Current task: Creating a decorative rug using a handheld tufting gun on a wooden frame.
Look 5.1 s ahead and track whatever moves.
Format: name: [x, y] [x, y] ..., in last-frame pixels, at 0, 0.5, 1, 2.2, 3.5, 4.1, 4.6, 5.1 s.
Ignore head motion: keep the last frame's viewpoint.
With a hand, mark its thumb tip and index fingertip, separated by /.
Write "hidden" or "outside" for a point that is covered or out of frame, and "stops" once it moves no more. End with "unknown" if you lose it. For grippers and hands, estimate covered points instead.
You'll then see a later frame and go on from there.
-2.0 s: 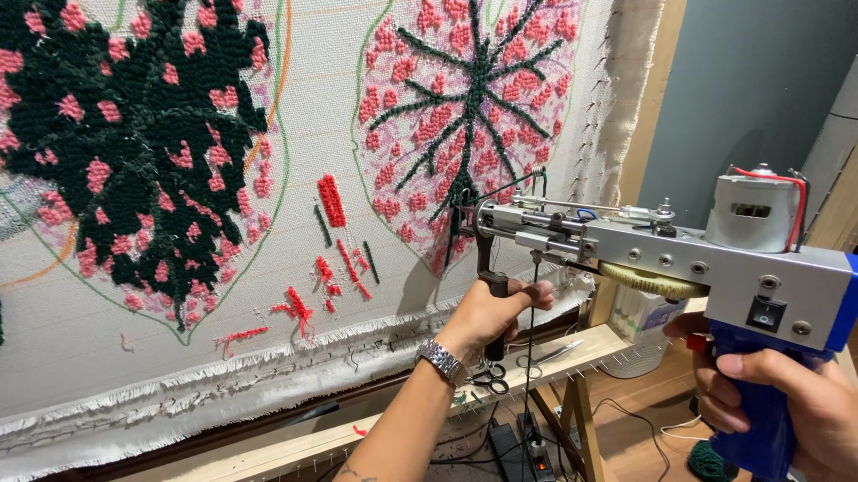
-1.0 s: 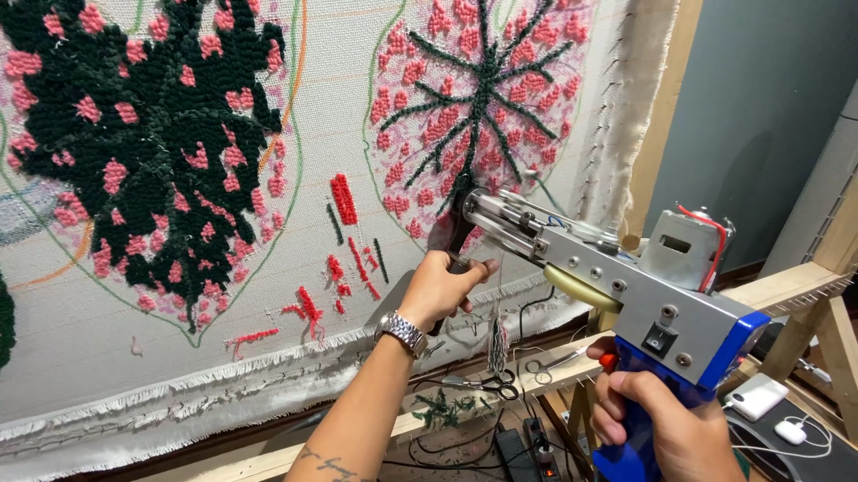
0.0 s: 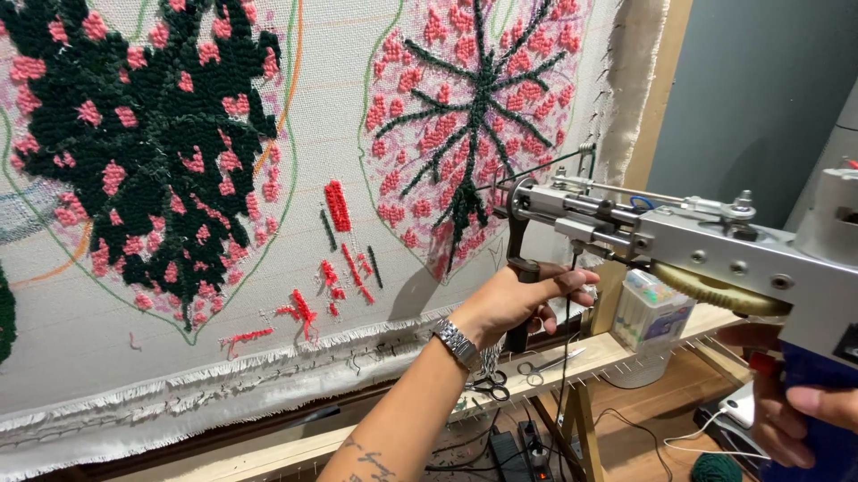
silver and blue tufting gun: [757, 268] [754, 267] [689, 279] [714, 280] [731, 272] [741, 271] [736, 272] [693, 277]
left hand: [575, 277]/[593, 277] [572, 287]/[590, 289] [542, 309]/[546, 321] [477, 283]/[480, 282] [435, 231]/[436, 229] [455, 225]/[453, 220] [451, 240]/[452, 244] [502, 286]/[505, 297]
right hand: [790, 386]/[740, 371] [790, 395]/[743, 380] [716, 384]/[687, 353] [747, 388]/[706, 359] [772, 391]/[729, 356] [776, 390]/[725, 347] [776, 392]/[740, 378] [732, 392]/[701, 361]

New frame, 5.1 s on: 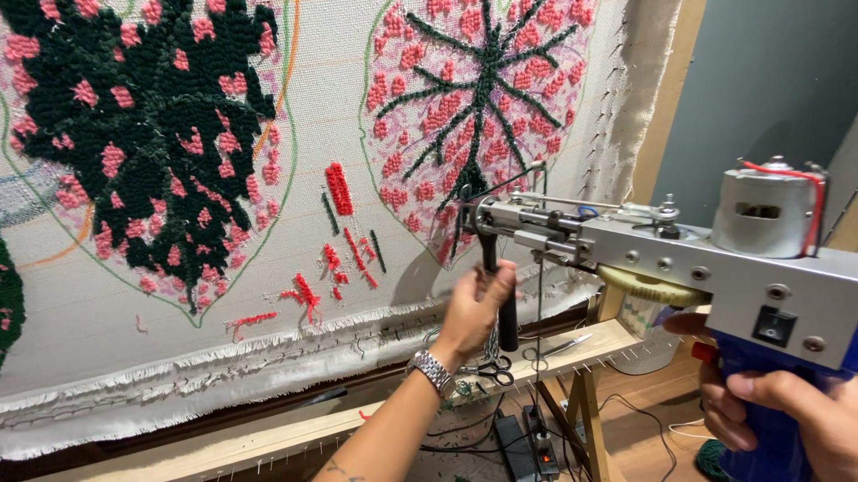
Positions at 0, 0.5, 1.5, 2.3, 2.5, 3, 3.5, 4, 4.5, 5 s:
silver and blue tufting gun: [704, 265] [680, 272] [618, 277] [677, 265] [721, 270] [778, 264] [795, 254] [776, 254] [764, 264] [751, 264]
left hand: [506, 273]/[510, 285] [544, 290]/[545, 298] [489, 273]/[495, 275] [523, 273]/[530, 263] [551, 279]/[559, 258] [590, 292]/[596, 298] [586, 278]/[604, 278] [570, 296]/[582, 305] [583, 303]/[586, 297] [563, 299]/[577, 288]
right hand: [741, 382]/[709, 350] [714, 387]/[688, 346] [621, 371]/[619, 367] [694, 374]/[681, 348] [754, 390]/[721, 355] [845, 386]/[785, 383] unknown

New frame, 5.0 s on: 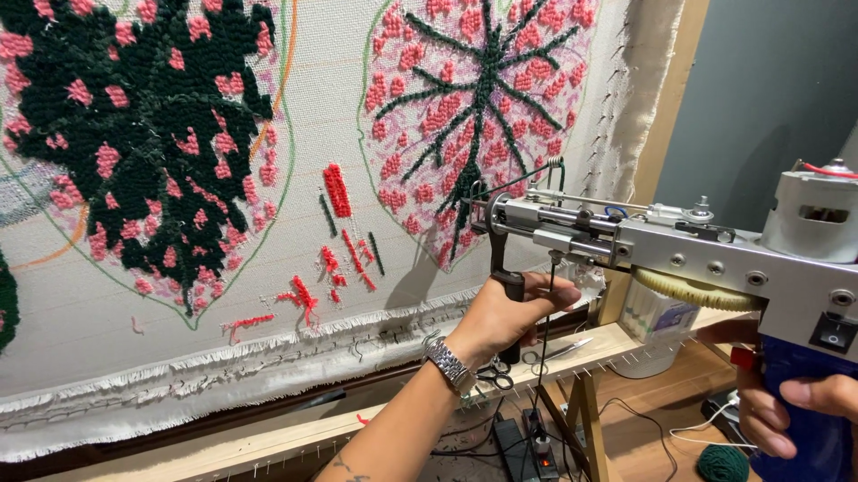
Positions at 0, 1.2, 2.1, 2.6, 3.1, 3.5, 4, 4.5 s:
silver and blue tufting gun: [744, 268] [697, 274] [620, 273] [632, 267] [692, 266] [761, 263] [780, 261] [761, 265]
left hand: [557, 302]/[572, 291] [533, 299]/[550, 290] [512, 274]/[510, 276] [502, 275]/[515, 262] [540, 278]/[535, 260] [575, 285]/[590, 290] [577, 285]/[587, 275] [576, 287]/[581, 281]
right hand: [787, 389]/[739, 374] [741, 386]/[707, 354] [631, 366]/[622, 360] [642, 362]/[628, 346] [718, 379]/[689, 347] [777, 389]/[755, 418] [807, 373]/[755, 374] [785, 381]/[749, 378]

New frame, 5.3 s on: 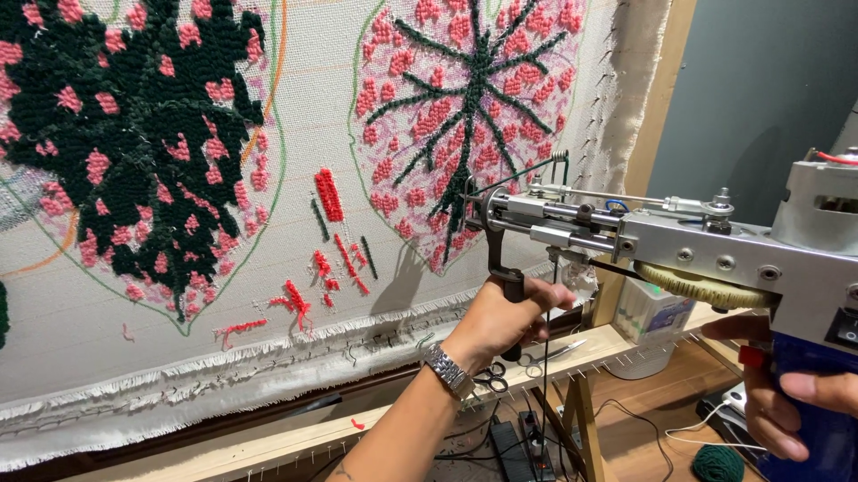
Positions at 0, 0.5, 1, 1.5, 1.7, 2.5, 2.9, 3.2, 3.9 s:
silver and blue tufting gun: [751, 261] [749, 265] [763, 248] [737, 264] [704, 266] [673, 269] [617, 271] [606, 272] [625, 263]
left hand: [557, 287]/[568, 294] [561, 323]/[565, 331] [441, 212]/[464, 217] [459, 241]/[467, 250] [476, 267]/[496, 266] [508, 288]/[534, 282] [515, 272]/[514, 280] [513, 276]/[508, 284] [508, 269]/[507, 267]
right hand: [779, 376]/[731, 370] [804, 384]/[798, 421] [850, 360]/[849, 396] [773, 385]/[769, 416] [741, 375]/[711, 351] [707, 372]/[687, 340] [638, 367]/[634, 349] [616, 362]/[615, 359] [634, 354]/[626, 342]

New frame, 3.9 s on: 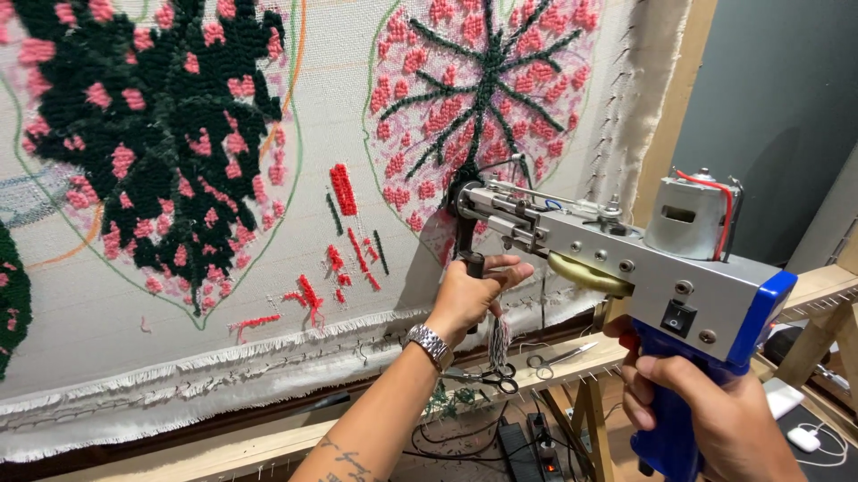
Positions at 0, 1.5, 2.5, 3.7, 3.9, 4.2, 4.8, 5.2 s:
silver and blue tufting gun: [638, 268] [709, 267] [627, 284] [774, 271] [781, 259] [793, 233] [758, 263] [753, 276]
left hand: [518, 271]/[517, 269] [553, 305]/[567, 306] [532, 277]/[529, 282] [586, 293]/[591, 294] [528, 256]/[540, 261] [449, 216]/[467, 221] [486, 256]/[492, 249] [556, 295]/[570, 288]
right hand: [647, 360]/[638, 348] [744, 378]/[709, 344] [644, 382]/[640, 357] [852, 394]/[802, 395] outside [841, 375]/[838, 413] [788, 381]/[783, 410] [786, 378]/[746, 386]

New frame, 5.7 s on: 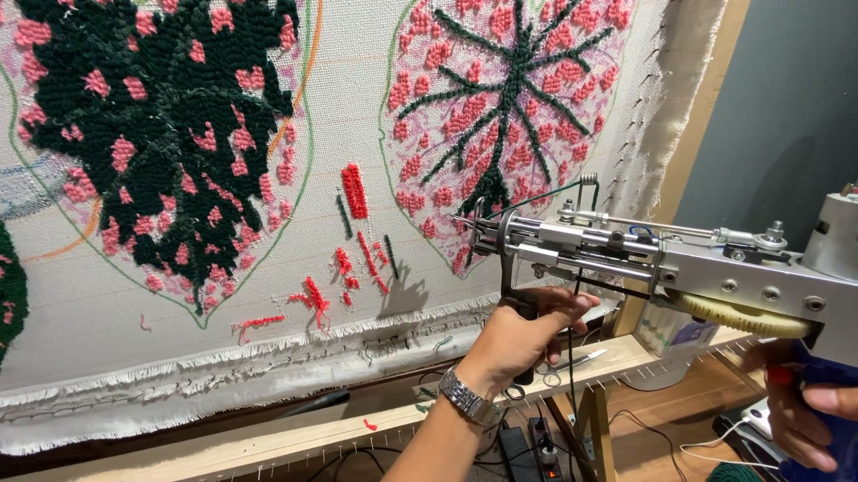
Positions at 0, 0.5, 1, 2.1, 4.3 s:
silver and blue tufting gun: [771, 287] [766, 280] [752, 288] [721, 292] [755, 291]
left hand: [579, 305]/[593, 304] [577, 306]/[597, 308] [592, 311]/[588, 327] [571, 308]/[572, 323] [582, 295]/[598, 291]
right hand: [804, 385]/[736, 361] [820, 387]/[736, 360] [792, 397]/[740, 366] [757, 400]/[727, 387] unknown

